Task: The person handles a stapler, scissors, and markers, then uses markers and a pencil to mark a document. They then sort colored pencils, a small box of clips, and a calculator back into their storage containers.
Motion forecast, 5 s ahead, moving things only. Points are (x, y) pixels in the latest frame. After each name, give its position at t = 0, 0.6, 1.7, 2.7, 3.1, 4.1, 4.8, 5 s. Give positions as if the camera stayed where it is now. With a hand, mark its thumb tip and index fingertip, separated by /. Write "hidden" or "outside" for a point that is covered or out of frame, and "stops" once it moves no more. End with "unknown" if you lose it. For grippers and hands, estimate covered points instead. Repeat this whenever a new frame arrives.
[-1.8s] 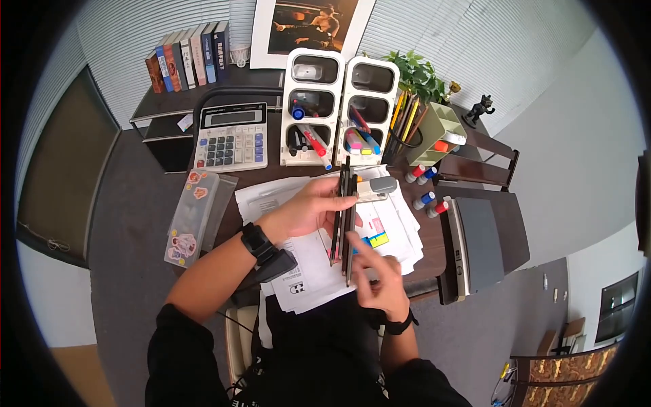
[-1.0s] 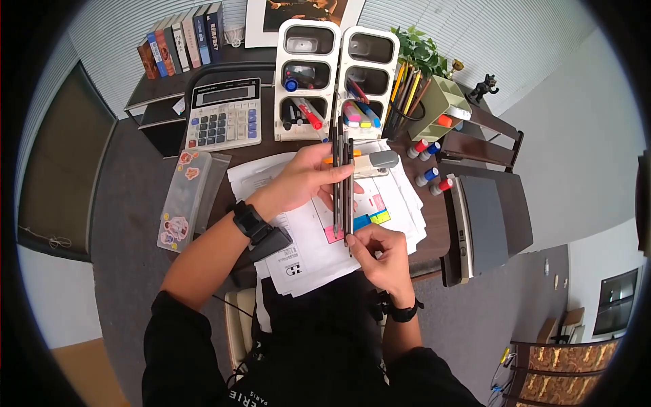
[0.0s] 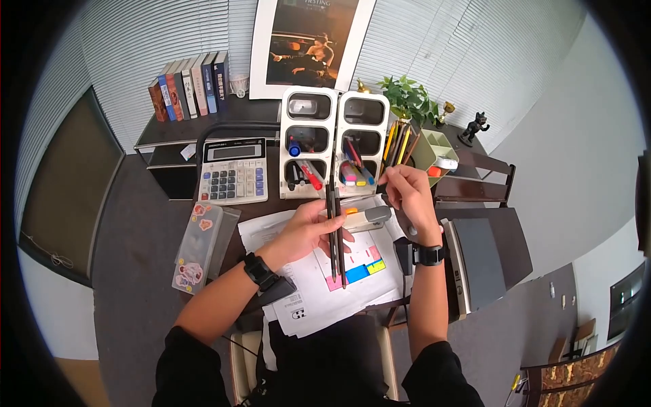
dark slim pen: (382, 178) (363, 162) (356, 157) hidden hidden hidden hidden hidden
dark brown pencil: (338, 234) (335, 231) (336, 229) (338, 220) (350, 217) (415, 177) (372, 164) (365, 171)
left hand: (342, 218)/(345, 216) (337, 211)/(341, 208) (337, 212)/(341, 210) (340, 217)/(344, 215) (348, 231)/(347, 231) (338, 215)/(341, 222) (332, 213)/(336, 218) (327, 210)/(331, 214)
right hand: (388, 169)/(384, 186) (372, 178)/(369, 152) (363, 172)/(363, 155) (351, 213)/(352, 211) (352, 198)/(359, 201) (409, 176)/(410, 158) (384, 173)/(388, 144) (386, 173)/(387, 151)

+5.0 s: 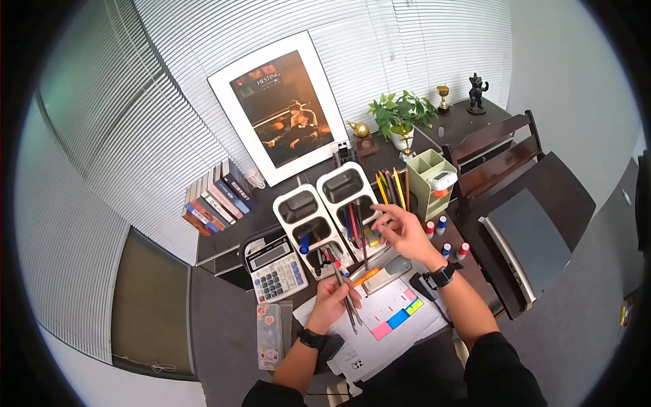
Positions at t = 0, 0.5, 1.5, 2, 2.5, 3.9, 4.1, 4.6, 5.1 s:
bunch of dark pens: (346, 297) (347, 299) (344, 297) (347, 298) (339, 289) (352, 276) (357, 280) (355, 285) (353, 290)
dark brown pencil: (363, 239) (365, 248) (368, 266) (373, 263) (375, 273) (428, 268) (443, 287) (442, 303) (442, 299)
grey and cream stapler: (388, 275) (388, 275) (388, 275) (388, 275) (388, 275) (388, 275) (388, 275) (399, 293) (397, 293)
left hand: (343, 286)/(351, 285) (344, 285)/(351, 284) (343, 283)/(350, 285) (345, 283)/(352, 286) (334, 277)/(345, 284) (350, 290)/(346, 286) (347, 290)/(344, 287) (395, 300)/(401, 288) (401, 302)/(405, 286)
right hand: (383, 231)/(375, 212) (383, 245)/(380, 242) (384, 272)/(381, 261) (394, 282)/(387, 267) (393, 289)/(390, 275) (429, 254)/(432, 256) (445, 276)/(446, 281) (446, 294)/(445, 296) (441, 309)/(446, 291)

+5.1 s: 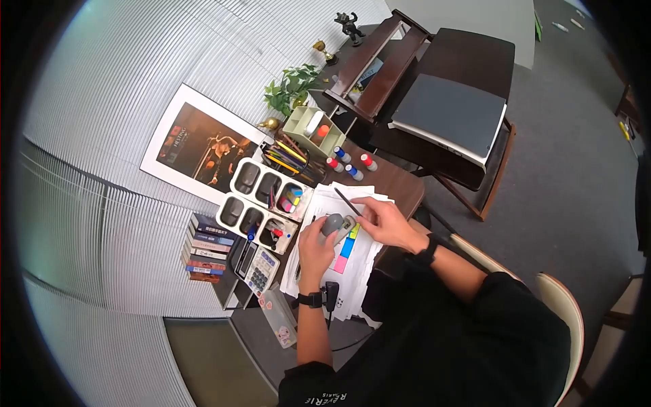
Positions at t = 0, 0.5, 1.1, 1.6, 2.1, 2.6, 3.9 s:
dark brown pencil: (356, 211) (369, 228) (340, 271) (315, 264) (317, 254) (316, 261) (333, 264)
grey and cream stapler: (335, 228) (333, 235) (333, 235) (331, 235) (355, 227) (340, 247) (331, 238)
left hand: (333, 233)/(325, 218) (348, 254)/(341, 246) (351, 282)/(336, 268) (330, 275)/(321, 269) (331, 271)/(329, 265) (328, 271)/(325, 266) (345, 279)/(334, 268)
right hand: (360, 219)/(354, 203) (374, 239)/(371, 228) (340, 275)/(344, 270) (332, 236)/(323, 227) (348, 245)/(344, 230) (323, 244)/(319, 241) (304, 236)/(315, 230)

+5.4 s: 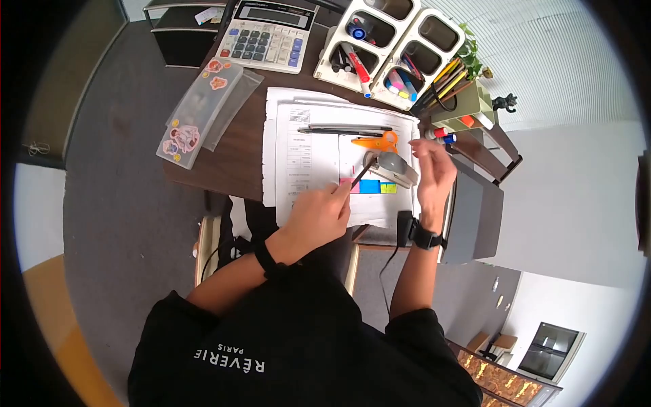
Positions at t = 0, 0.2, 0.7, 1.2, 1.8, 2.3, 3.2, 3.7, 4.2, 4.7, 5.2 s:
dark brown pencil: (352, 185) (345, 184) (372, 197) (364, 197) (378, 180) (336, 154) (376, 144) stops
grey and cream stapler: (391, 168) (394, 168) (387, 165) (387, 165) (387, 165) (383, 171) (381, 167) (378, 164) (377, 162) (379, 165) (390, 166)
black mesh pencil cup: (433, 100) (433, 100) (433, 100) (433, 100) (433, 100) (433, 100) (433, 100) (431, 105) (436, 103) (451, 130) (354, 168)
bunch of colored pencils: (447, 80) (447, 80) (447, 80) (447, 80) (447, 80) (447, 80) (447, 80) (450, 79) (454, 75) (479, 89) (343, 140)
left hand: (345, 200)/(350, 184) (346, 197)/(353, 181) (360, 214)/(366, 205) (358, 212)/(363, 210) (361, 208)/(368, 194) (328, 173)/(329, 166) (440, 135)/(442, 126) (443, 111)/(447, 106) (446, 109)/(449, 104) (467, 150)/(477, 147) (365, 199)/(380, 187)
right hand: (421, 149)/(415, 146) (405, 185)/(418, 169) (397, 196)/(397, 186) (386, 189)/(384, 181) (396, 175)/(398, 169) (390, 184)/(409, 167) (402, 189)/(422, 172) (402, 191)/(420, 174) (402, 191)/(419, 174) (403, 191)/(421, 176) (414, 198)/(436, 187)

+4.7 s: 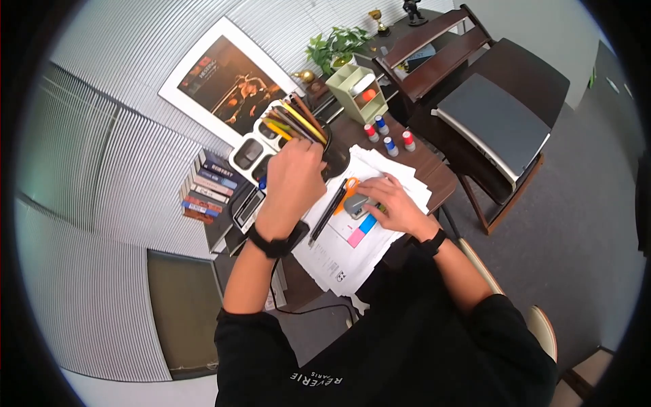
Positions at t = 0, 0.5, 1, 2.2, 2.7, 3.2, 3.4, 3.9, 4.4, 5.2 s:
black mesh pencil cup: (328, 156) (331, 235) stops
bunch of colored pencils: (297, 123) (301, 237) (303, 239) (302, 234) (303, 234) (297, 232) stops
left hand: (322, 167)/(317, 161) (337, 248)/(331, 237) (329, 258)/(325, 241) (327, 253)/(325, 240) (324, 252)/(325, 239) (326, 247)/(329, 234) (331, 247)/(333, 237) (335, 249)/(337, 245) stops
right hand: (368, 209)/(359, 192) (369, 208)/(363, 190) (353, 251)/(355, 247) (351, 250)/(353, 248) (352, 249)/(353, 247) (351, 248)/(357, 244) stops

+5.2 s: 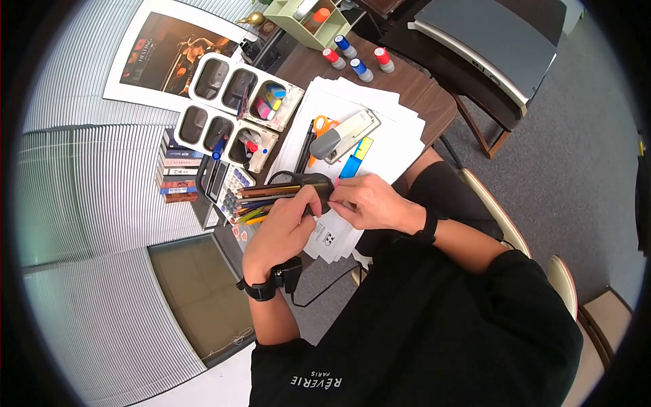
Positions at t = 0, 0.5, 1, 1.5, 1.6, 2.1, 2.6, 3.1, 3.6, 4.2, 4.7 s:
black mesh pencil cup: (309, 191) (311, 192) (311, 194) (267, 210) (281, 212) (293, 206) (286, 206) (288, 205) (294, 199) (295, 200) (303, 195)
bunch of colored pencils: (263, 201) (264, 202) (271, 193) (245, 206) (250, 203) (277, 187) (276, 188) (274, 182) (259, 133) (384, 141) (396, 137)
left hand: (308, 219)/(314, 209) (310, 214)/(312, 204) (305, 221)/(306, 219) (297, 236)/(264, 222) (311, 227)/(264, 208) (317, 211)/(276, 200) (314, 213)/(268, 201) (315, 213)/(268, 202) (321, 209)/(273, 198) (290, 226)/(283, 185) (284, 217)/(301, 176)
right hand: (336, 208)/(343, 205) (340, 193)/(344, 194) (340, 192)/(339, 190) (276, 213)/(262, 178) (271, 222)/(255, 175) (279, 204)/(282, 186) (280, 208)/(259, 189) (274, 206)/(259, 194) (240, 118)/(237, 121) (353, 141)/(348, 141) (367, 133)/(360, 133)

